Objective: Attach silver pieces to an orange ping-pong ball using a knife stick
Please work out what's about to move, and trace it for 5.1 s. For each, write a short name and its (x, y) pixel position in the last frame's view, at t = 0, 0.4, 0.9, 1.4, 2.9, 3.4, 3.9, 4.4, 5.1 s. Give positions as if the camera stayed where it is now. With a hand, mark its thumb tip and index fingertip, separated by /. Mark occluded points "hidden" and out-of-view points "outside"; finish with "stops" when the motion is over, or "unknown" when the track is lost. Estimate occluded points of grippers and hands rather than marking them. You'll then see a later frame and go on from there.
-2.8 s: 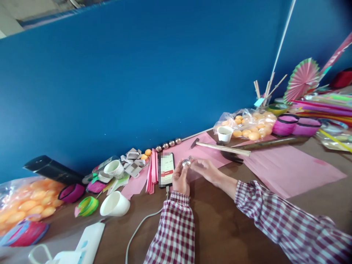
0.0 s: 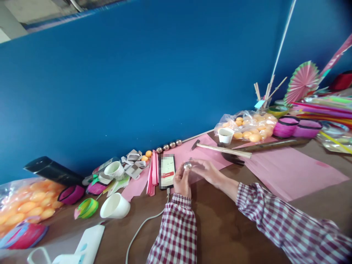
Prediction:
small hammer with pale wooden handle: (222, 150) (222, 150) (222, 150) (222, 150) (214, 158) (215, 178) (217, 178) (221, 177) (223, 180)
right hand: (191, 168)/(188, 162) (192, 168)/(188, 162) (192, 170)/(189, 162) (193, 170)/(189, 163) (232, 168)/(227, 162) (242, 199)/(229, 182) (243, 199)/(229, 184) (247, 198)/(233, 185) (244, 199)/(232, 191)

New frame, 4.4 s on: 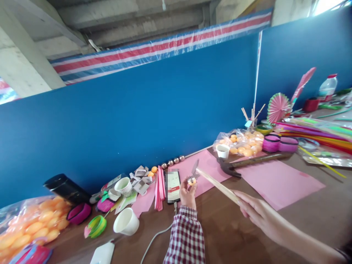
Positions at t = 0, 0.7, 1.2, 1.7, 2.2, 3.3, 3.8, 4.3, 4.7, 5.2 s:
small hammer with pale wooden handle: (222, 188) (223, 189) (224, 188) (222, 188) (219, 170) (220, 163) stops
left hand: (196, 183)/(189, 177) (194, 182)/(188, 176) (193, 182)/(189, 175) (193, 182)/(190, 176) (192, 182)/(189, 177) (188, 181)/(185, 176) stops
right hand: (244, 204)/(233, 194) (241, 204)/(232, 199) (245, 204)/(234, 197) (242, 200)/(235, 202) (235, 178)/(228, 171) (202, 174)/(201, 176) (202, 174)/(202, 177) (201, 172)/(200, 174) (198, 175)/(196, 176) (200, 176)/(198, 176)

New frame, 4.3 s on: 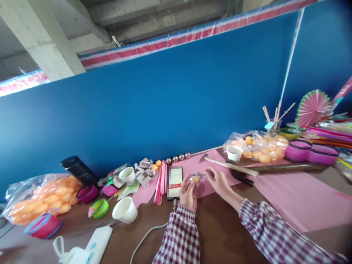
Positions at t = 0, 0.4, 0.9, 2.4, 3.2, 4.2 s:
right hand: (206, 172)/(205, 174) (202, 175)/(200, 176) (204, 177)/(202, 177) (201, 180)/(200, 182) stops

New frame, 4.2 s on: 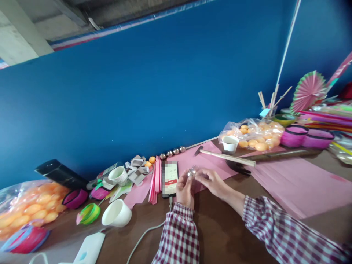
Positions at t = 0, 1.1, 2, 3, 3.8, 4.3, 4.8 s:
small hammer with pale wooden handle: (225, 156) (225, 156) (225, 156) (225, 156) (223, 156) (227, 178) (226, 183)
right hand: (196, 176)/(195, 178) (196, 176)/(195, 170) (196, 176)/(193, 169) (195, 179)/(192, 171) (235, 161)/(228, 156) (260, 196)/(247, 183) (257, 203)/(243, 189)

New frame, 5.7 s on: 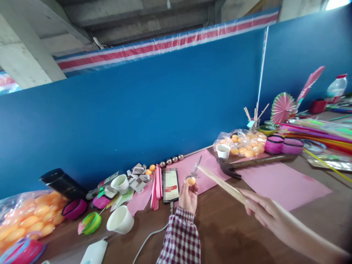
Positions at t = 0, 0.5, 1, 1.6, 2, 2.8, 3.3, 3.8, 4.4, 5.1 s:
small hammer with pale wooden handle: (223, 185) (223, 187) (224, 185) (224, 186) (222, 191) (219, 162) stops
right hand: (248, 201)/(238, 198) (248, 201)/(237, 197) (248, 205)/(236, 195) (247, 207)/(236, 195) (244, 204)/(233, 195) (228, 165)/(223, 161) (201, 175)/(200, 178) (202, 173)/(202, 176) (199, 174)/(200, 177) (197, 177)/(196, 178)

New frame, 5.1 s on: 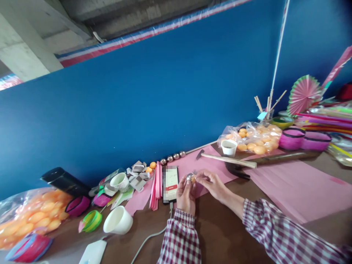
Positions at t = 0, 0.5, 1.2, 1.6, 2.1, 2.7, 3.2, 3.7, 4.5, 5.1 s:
left hand: (189, 181)/(186, 177) (191, 181)/(187, 176) (191, 181)/(187, 176) (191, 181)/(188, 176) (192, 181)/(187, 175) (193, 181)/(189, 175) (192, 181)/(192, 175) (192, 181)/(195, 177) (191, 181)/(194, 177) (192, 182)/(192, 175)
right hand: (198, 178)/(197, 179) (197, 180)/(196, 181) (197, 180)/(197, 183) (196, 180)/(197, 184) (197, 181)/(196, 180) (196, 181)/(192, 174) (196, 182)/(193, 174) (195, 185)/(193, 177) (195, 184)/(192, 174) (197, 178)/(192, 173)

